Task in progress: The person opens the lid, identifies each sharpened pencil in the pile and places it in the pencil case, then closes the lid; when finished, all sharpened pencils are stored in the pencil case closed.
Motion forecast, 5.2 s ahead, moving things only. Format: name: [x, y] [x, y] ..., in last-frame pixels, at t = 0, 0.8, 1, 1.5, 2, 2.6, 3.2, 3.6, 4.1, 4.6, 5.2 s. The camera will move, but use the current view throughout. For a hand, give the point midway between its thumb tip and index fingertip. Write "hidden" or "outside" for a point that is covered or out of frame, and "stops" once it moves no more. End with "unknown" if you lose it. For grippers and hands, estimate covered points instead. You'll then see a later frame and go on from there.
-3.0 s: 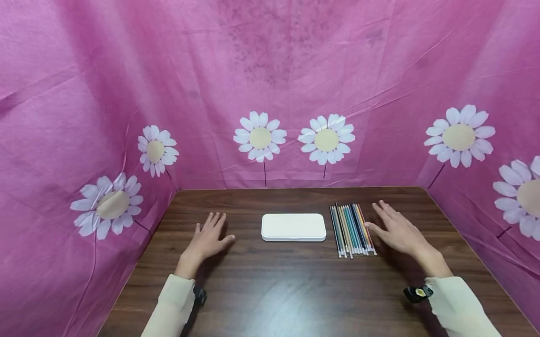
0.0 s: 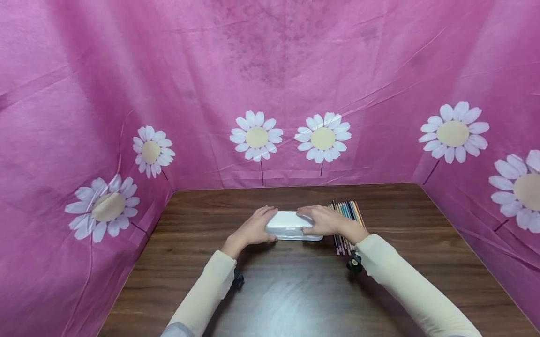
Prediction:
red-orange pencil: [364, 225] [364, 225] [364, 225] [364, 225] [364, 225] [364, 225] [364, 225] [364, 226] [367, 227] [369, 227] [345, 214]
right hand: [304, 224] [315, 211] [317, 200] [324, 187] [326, 189] [334, 190] [371, 211] [372, 226] [377, 229] [378, 228] [351, 215]

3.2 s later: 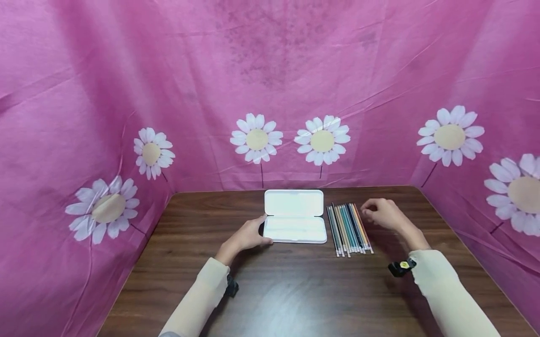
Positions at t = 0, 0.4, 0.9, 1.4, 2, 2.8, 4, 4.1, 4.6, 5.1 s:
red-orange pencil: [364, 228] [363, 228] [366, 229] [368, 228] [344, 215] [302, 216] [294, 228] stops
right hand: [370, 212] [371, 227] [375, 231] [376, 230] [351, 217] [311, 218] [303, 228] [304, 228] [313, 222] [350, 216]

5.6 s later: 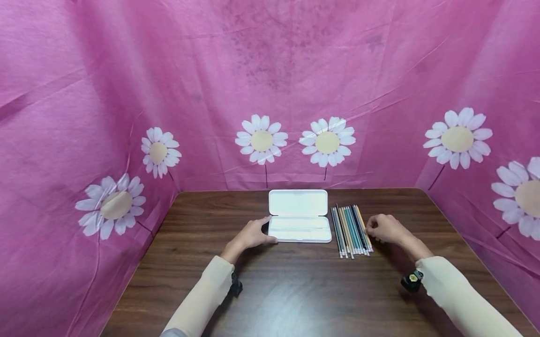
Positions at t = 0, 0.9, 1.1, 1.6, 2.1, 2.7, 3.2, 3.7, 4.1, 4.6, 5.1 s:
pale yellow pencil: [364, 228] [370, 229] [366, 226] [350, 220] [326, 214] [305, 215] [300, 220] [299, 226] stops
right hand: [375, 235] [379, 236] [376, 233] [359, 224] [338, 219] [318, 218] [312, 223] [312, 228] [313, 227] [336, 220] [371, 228]

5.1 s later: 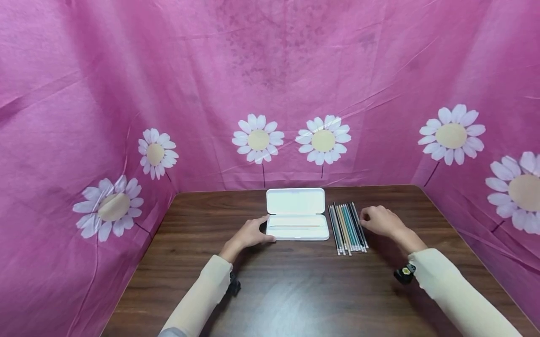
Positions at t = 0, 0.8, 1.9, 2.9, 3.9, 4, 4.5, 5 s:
teal green pencil: [360, 226] [363, 227] [344, 214] [304, 217] [296, 224] stops
right hand: [368, 225] [374, 234] [355, 217] [316, 218] [311, 226] [311, 226] [320, 217] [346, 218]

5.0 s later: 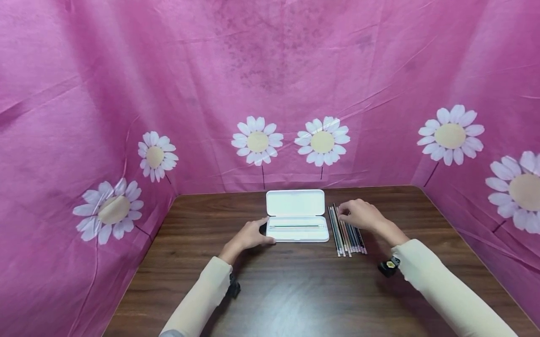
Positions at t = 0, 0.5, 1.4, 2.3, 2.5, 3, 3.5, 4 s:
black pencil: hidden [357, 228] [362, 231] [344, 219] [334, 215] [315, 216] [300, 221] [297, 221]
right hand: [346, 219] [368, 231] [372, 236] [354, 222] [345, 218] [324, 216] [311, 221] [308, 223]

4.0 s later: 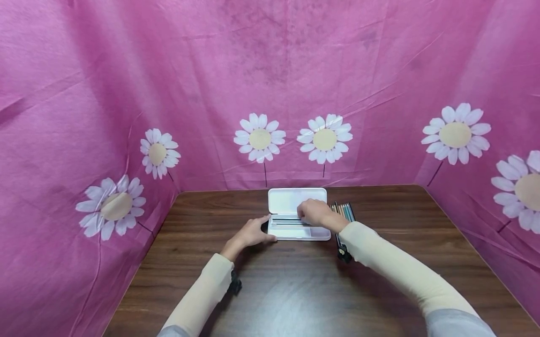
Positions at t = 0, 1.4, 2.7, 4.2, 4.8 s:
dark blue pencil: hidden hidden [358, 213] [335, 198] [314, 199]
left hand: [279, 228] [278, 225] [283, 216] stops
right hand: [309, 222] [335, 208] [366, 215] [344, 199] [324, 199]

